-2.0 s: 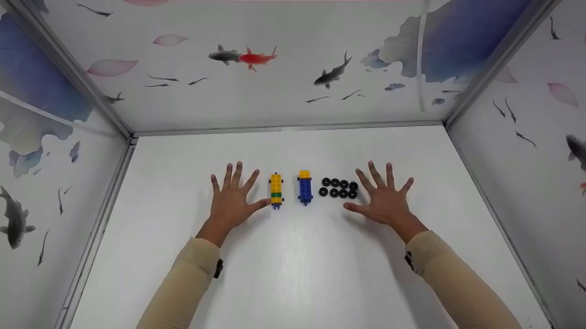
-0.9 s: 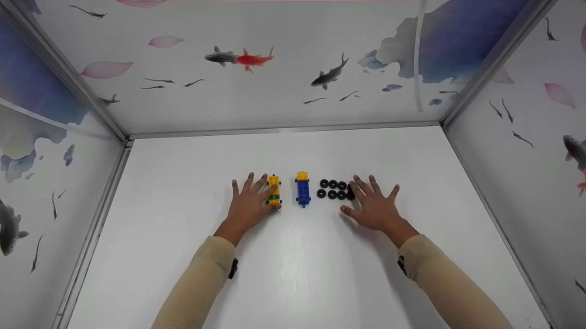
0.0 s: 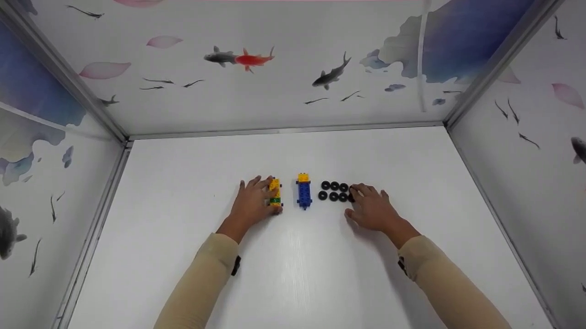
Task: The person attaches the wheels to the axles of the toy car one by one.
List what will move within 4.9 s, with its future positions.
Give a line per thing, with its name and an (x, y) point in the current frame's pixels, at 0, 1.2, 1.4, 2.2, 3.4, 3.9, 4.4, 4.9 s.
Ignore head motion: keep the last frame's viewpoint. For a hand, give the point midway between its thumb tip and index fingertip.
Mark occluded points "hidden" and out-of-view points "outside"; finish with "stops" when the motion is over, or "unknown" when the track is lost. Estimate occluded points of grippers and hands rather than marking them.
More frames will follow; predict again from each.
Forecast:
left hand: (284, 199) (285, 202) (286, 202) (287, 198) (287, 189) (283, 187) stops

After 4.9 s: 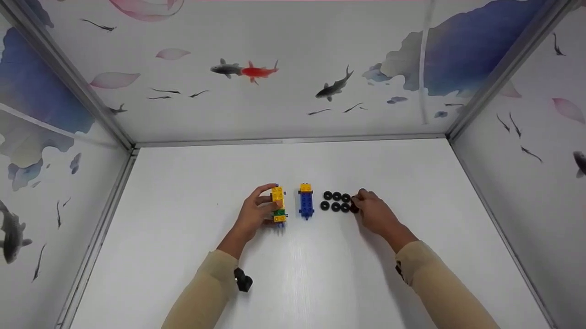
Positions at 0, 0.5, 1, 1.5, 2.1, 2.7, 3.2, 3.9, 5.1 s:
yellow toy car with green stripe: (278, 205) (278, 204) (279, 206) (282, 206) (287, 208) (292, 209) stops
black toy wheel: (355, 199) (358, 201) (357, 201) (347, 196) (322, 194) (302, 196) (302, 197) (302, 198) hidden
left hand: (284, 194) (283, 193) (281, 196) (285, 196) (288, 198) (293, 199) (294, 199) (295, 200) (302, 209)
right hand: (359, 205) (361, 205) (360, 202) (348, 198) (323, 198) (306, 198) stops

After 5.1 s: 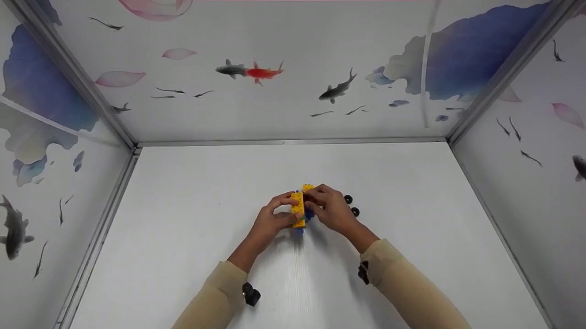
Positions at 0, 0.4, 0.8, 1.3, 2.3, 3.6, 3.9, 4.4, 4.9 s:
black toy wheel: (354, 212) (354, 212) (354, 212) (354, 212) (354, 209) (316, 211) (308, 212) stops
right hand: (308, 199) (309, 199) (322, 201) (350, 210) (355, 209) (316, 214) (309, 215) stops

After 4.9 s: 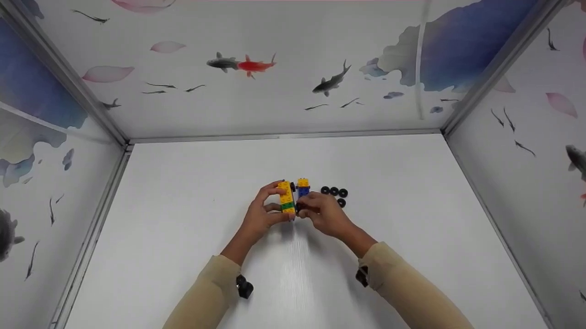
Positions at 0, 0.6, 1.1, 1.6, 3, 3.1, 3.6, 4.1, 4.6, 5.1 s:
black toy wheel: (293, 186) (295, 189) (297, 190) (295, 190) hidden hidden hidden (301, 209) (288, 219) (280, 220)
black toy wheel: (299, 207) (299, 209) (301, 210) (298, 213) (302, 216) (303, 216) (292, 218) (278, 210) (279, 203) (279, 195)
left hand: (295, 204) (298, 206) (299, 206) (294, 196) (296, 198) (295, 199) (288, 198) (280, 192) (283, 191) (291, 193)
right hand: (301, 210) (301, 212) (302, 214) (300, 203) (297, 184) (298, 184) (302, 188) (303, 198) (299, 213) (296, 223)

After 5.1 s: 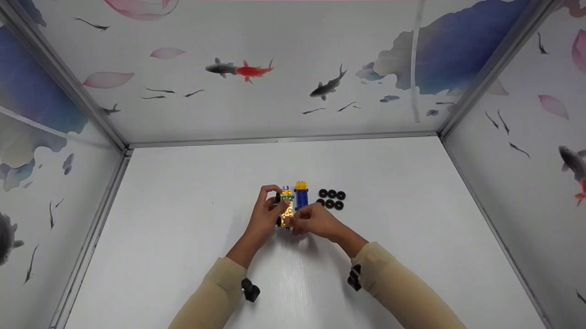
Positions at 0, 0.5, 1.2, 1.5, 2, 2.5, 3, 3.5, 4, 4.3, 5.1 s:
black toy wheel: (341, 195) (341, 195) (341, 195) (341, 195) (341, 195) (341, 195) (342, 195) (347, 201) (346, 201) (342, 196) (306, 197)
right hand: (295, 226) (292, 226) (291, 224) (296, 223) (326, 206) (343, 200) (347, 201) (348, 206) (348, 203) (343, 197) (307, 200)

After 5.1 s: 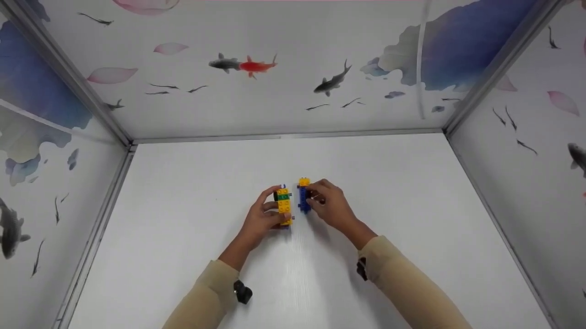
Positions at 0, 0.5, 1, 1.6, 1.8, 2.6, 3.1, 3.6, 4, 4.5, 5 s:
black toy wheel: (309, 194) (297, 196) stops
left hand: (290, 200) (291, 200) (291, 200) (291, 202) (291, 202) (291, 201) (292, 202) (293, 203) (294, 203) (298, 207) (300, 213)

